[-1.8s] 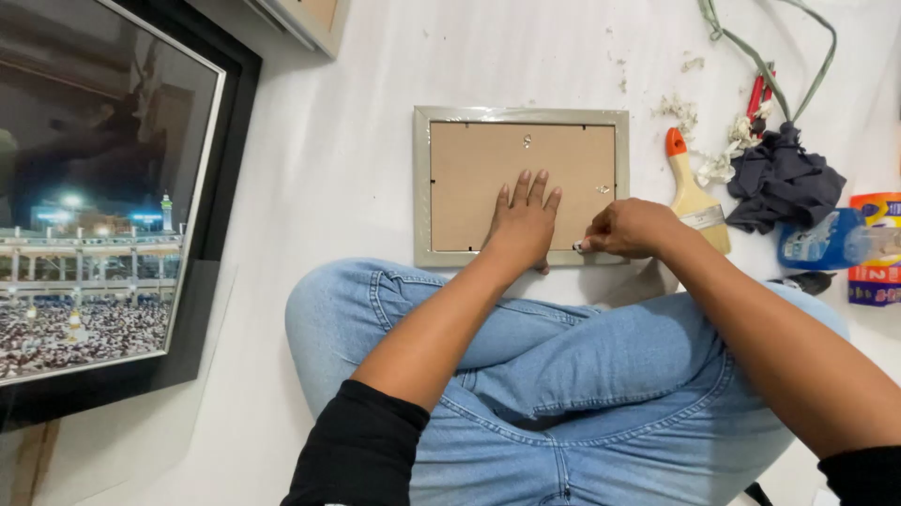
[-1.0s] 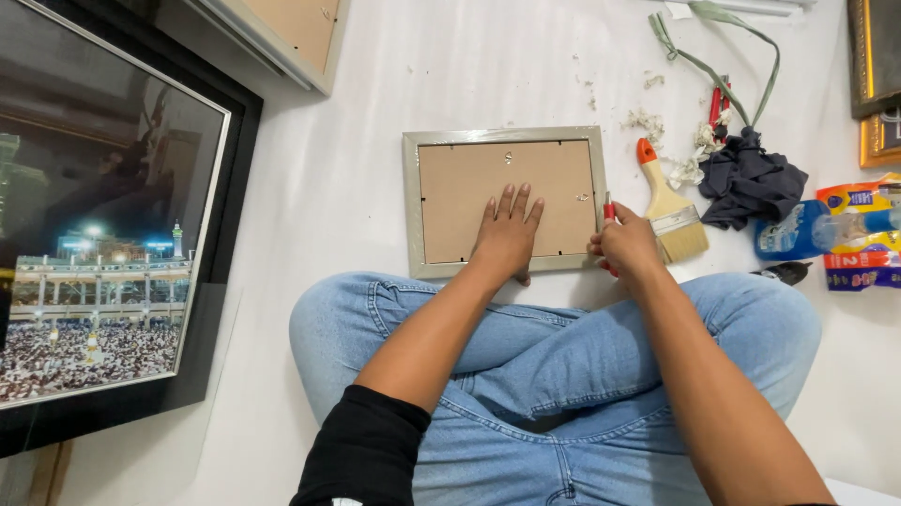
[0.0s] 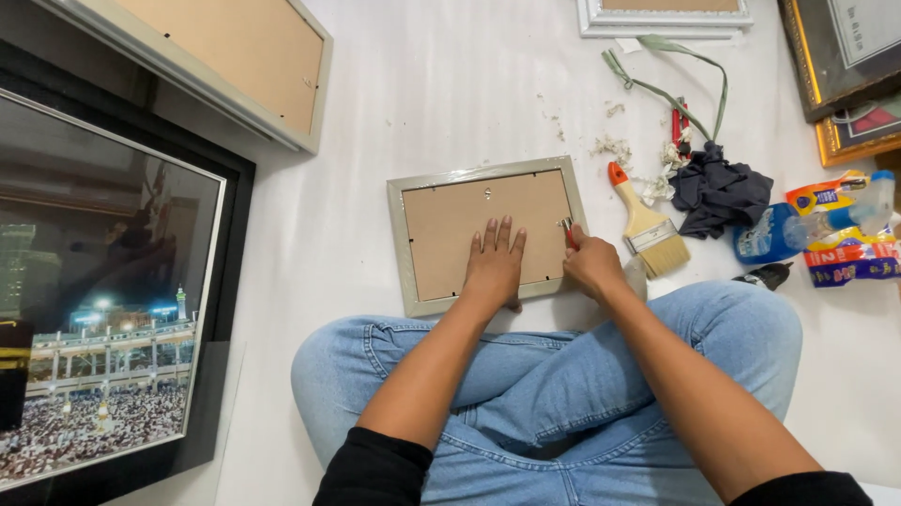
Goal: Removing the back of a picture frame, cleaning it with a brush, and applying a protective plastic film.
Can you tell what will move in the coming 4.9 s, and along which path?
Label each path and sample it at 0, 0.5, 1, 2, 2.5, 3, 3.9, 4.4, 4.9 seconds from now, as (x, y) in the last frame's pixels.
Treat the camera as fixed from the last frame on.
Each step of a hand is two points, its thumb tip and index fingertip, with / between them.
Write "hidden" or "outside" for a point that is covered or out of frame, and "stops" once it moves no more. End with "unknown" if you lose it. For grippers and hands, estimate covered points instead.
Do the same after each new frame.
white picture frame with brown backing: (489, 235) (494, 241) (493, 239) (511, 181) (489, 222) (488, 226) (514, 136) (448, 64) outside
red utility knife: (570, 236) (605, 205) (594, 216) stops
left hand: (508, 275)/(523, 231) (462, 229)/(434, 203) (403, 231)/(385, 237) (363, 167)/(386, 164) (402, 234)/(374, 220) (407, 238)/(376, 218) (367, 165)/(360, 145) (297, 171)/(319, 157) (298, 197)/(327, 179)
right hand: (570, 251)/(575, 231) (599, 221)/(611, 198) (572, 212)/(578, 216) (618, 150)/(601, 135) (577, 204)/(581, 183) (569, 204)/(581, 193) unknown

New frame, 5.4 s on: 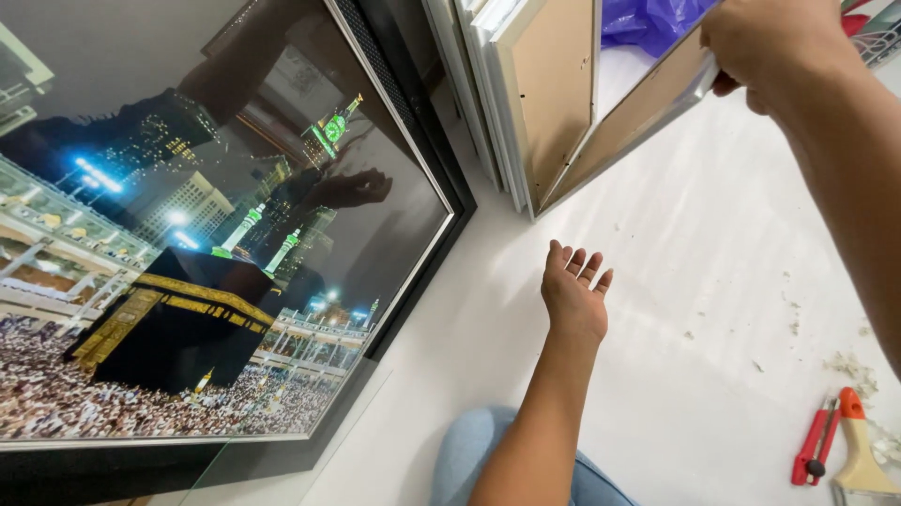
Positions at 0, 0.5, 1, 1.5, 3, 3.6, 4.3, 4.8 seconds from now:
white picture frame with brown backing: (641, 110) (575, 112) (614, 90) stops
left hand: (551, 247)/(572, 247) (566, 247)/(589, 248) (617, 249)/(627, 252) (768, 366)/(711, 308) (883, 351)/(840, 310) outside/(877, 235) outside outside
right hand: outside/(721, 51) (596, 5)/(599, 26) (645, 160)/(669, 112) (768, 443)/(767, 418) (744, 422)/(742, 399) (657, 380)/(657, 384) (726, 389)/(720, 375) (850, 401)/(829, 368)

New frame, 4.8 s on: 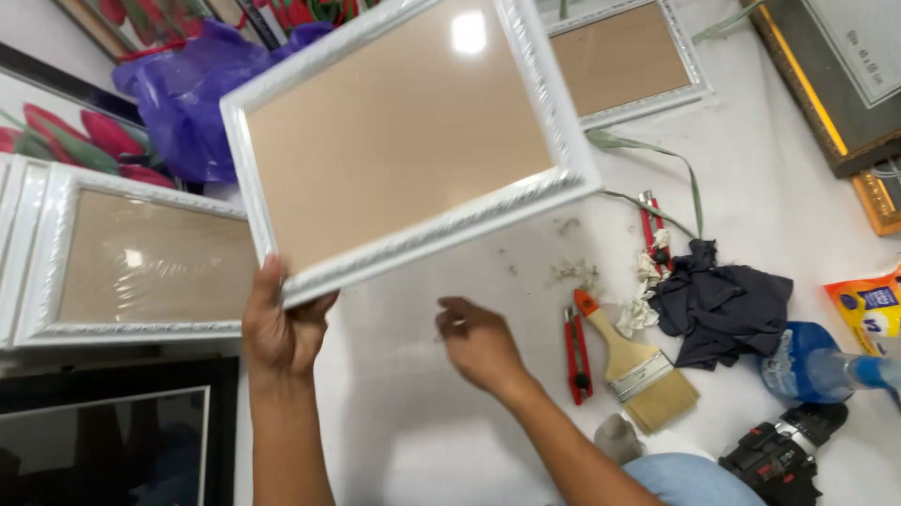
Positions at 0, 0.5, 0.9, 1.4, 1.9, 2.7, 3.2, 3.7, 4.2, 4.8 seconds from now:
white picture frame with brown backing: (405, 138) (360, 321) (387, 385) (424, 361) (463, 344) (451, 346) stops
red utility knife: (577, 356) (577, 356) (577, 356) (577, 356) (577, 356) (577, 356) (577, 356) (588, 344) (473, 348) (371, 397)
left hand: (275, 264)/(297, 241) (286, 397)/(303, 363) (304, 389)/(292, 367) (307, 373)/(296, 342) (355, 379)/(335, 353) (457, 401)/(438, 368) (339, 411)/(300, 364) (377, 452)/(332, 375) (386, 456)/(342, 381) (383, 413)/(352, 371)
right hand: (452, 331)/(445, 306) (506, 291)/(503, 271) (528, 307)/(500, 269) (517, 310)/(525, 283) (544, 311)/(561, 282) (562, 327)/(562, 309) (562, 300)/(572, 273) (588, 367)/(607, 340) (497, 368)/(481, 323) (390, 403)/(398, 390)

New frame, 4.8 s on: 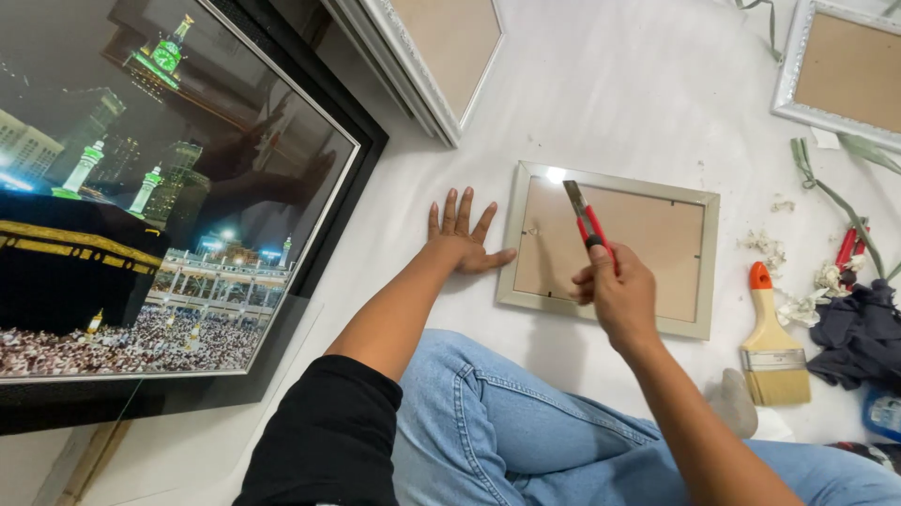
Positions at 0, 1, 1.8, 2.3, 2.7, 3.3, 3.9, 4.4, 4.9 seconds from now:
red utility knife: (590, 228) (529, 203) (522, 223) (522, 301) (699, 242) (773, 236) (749, 232) (736, 235) (743, 280)
left hand: (513, 256)/(489, 204) (511, 238)/(489, 203) (511, 237)/(489, 203) (509, 239)/(489, 203) (507, 239)/(487, 195) (606, 325)/(647, 281) (605, 320)/(641, 284) stops
right hand: (598, 245)/(593, 241) (538, 228)/(544, 201) (534, 246)/(534, 225) (527, 326)/(526, 305) (713, 274)/(701, 239) (761, 266)/(758, 237) (745, 264)/(740, 239) (734, 266)/(729, 242) (749, 311)/(733, 289)

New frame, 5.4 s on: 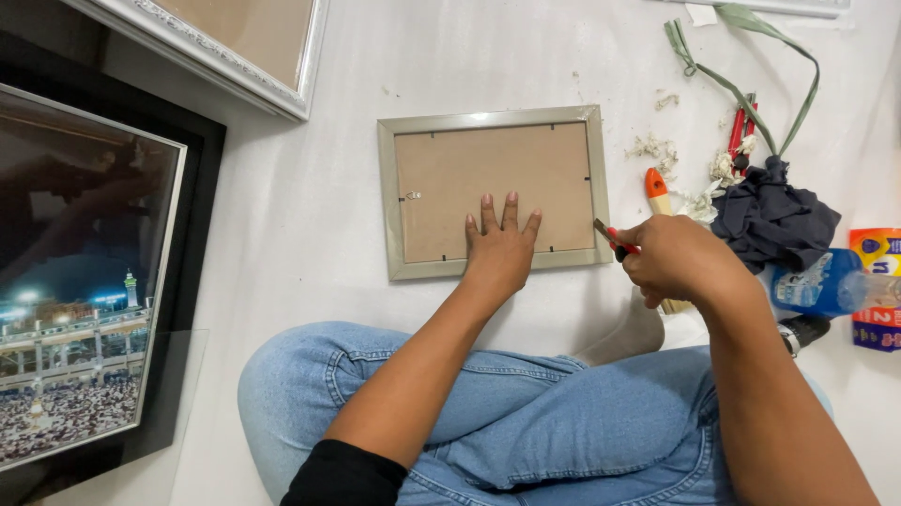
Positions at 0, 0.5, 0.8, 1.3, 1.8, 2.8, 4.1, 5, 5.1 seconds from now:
red utility knife: (618, 243) (649, 253) (559, 238) (452, 256) (443, 253) (459, 252) (635, 226) (731, 124) (723, 122)
clear plastic film: hidden hidden hidden hidden hidden hidden (519, 174) (500, 161) (499, 153)
left hand: (517, 254)/(533, 211) (524, 264)/(524, 188) (428, 233)/(399, 217) (416, 255)/(379, 239) (417, 254)/(381, 238) (418, 256)/(384, 233) (417, 252)/(383, 253) (446, 186)/(434, 199) (443, 148)/(440, 166)
right hand: (647, 268)/(624, 255) (661, 262)/(648, 248) (591, 256)/(564, 234) (484, 256)/(459, 249) (478, 250)/(448, 246) (497, 246)/(467, 243) (675, 221)/(650, 221) (754, 140)/(737, 97) (743, 139)/(730, 94)

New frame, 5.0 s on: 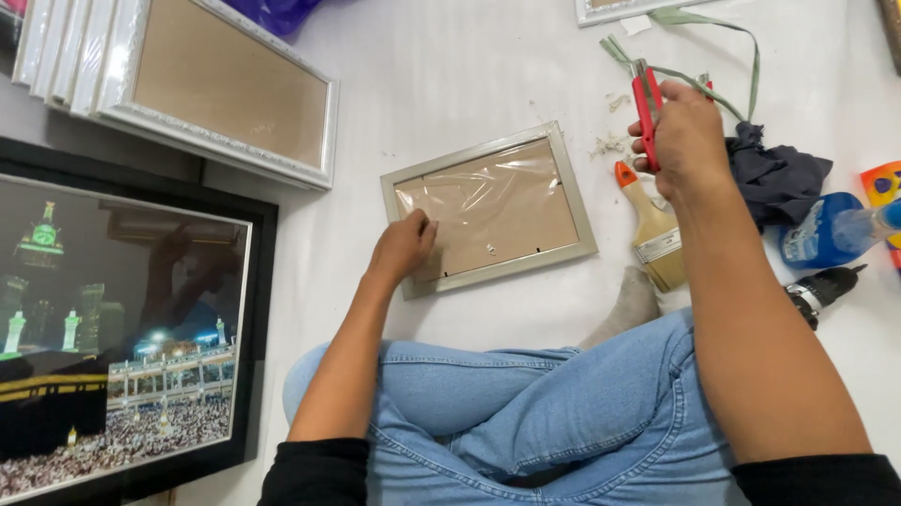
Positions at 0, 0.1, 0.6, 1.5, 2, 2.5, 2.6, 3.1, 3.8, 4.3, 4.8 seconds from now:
red utility knife: (648, 112) (638, 113) (622, 104) (592, 131) (549, 174) (544, 167) (542, 166) (557, 160) (539, 161) (535, 157) (524, 162)
clear plastic film: (481, 194) (475, 188) (475, 128) (470, 101) stops
left hand: (432, 224)/(428, 236) (418, 194)/(422, 208) (401, 89)/(408, 103) (415, 237)/(385, 232) (501, 265)/(477, 199) (512, 267)/(484, 202) (511, 267)/(484, 201) (510, 266)/(485, 201) (432, 234)/(377, 195) stops
right hand: (666, 120)/(649, 89) (655, 122)/(641, 89) (631, 115)/(629, 89) (596, 140)/(594, 120) (556, 180)/(557, 171) (548, 166)/(551, 154) (546, 164)/(551, 153) (558, 153)/(553, 152) (536, 177)/(548, 160) (534, 168)/(542, 159) (508, 179)/(521, 167)

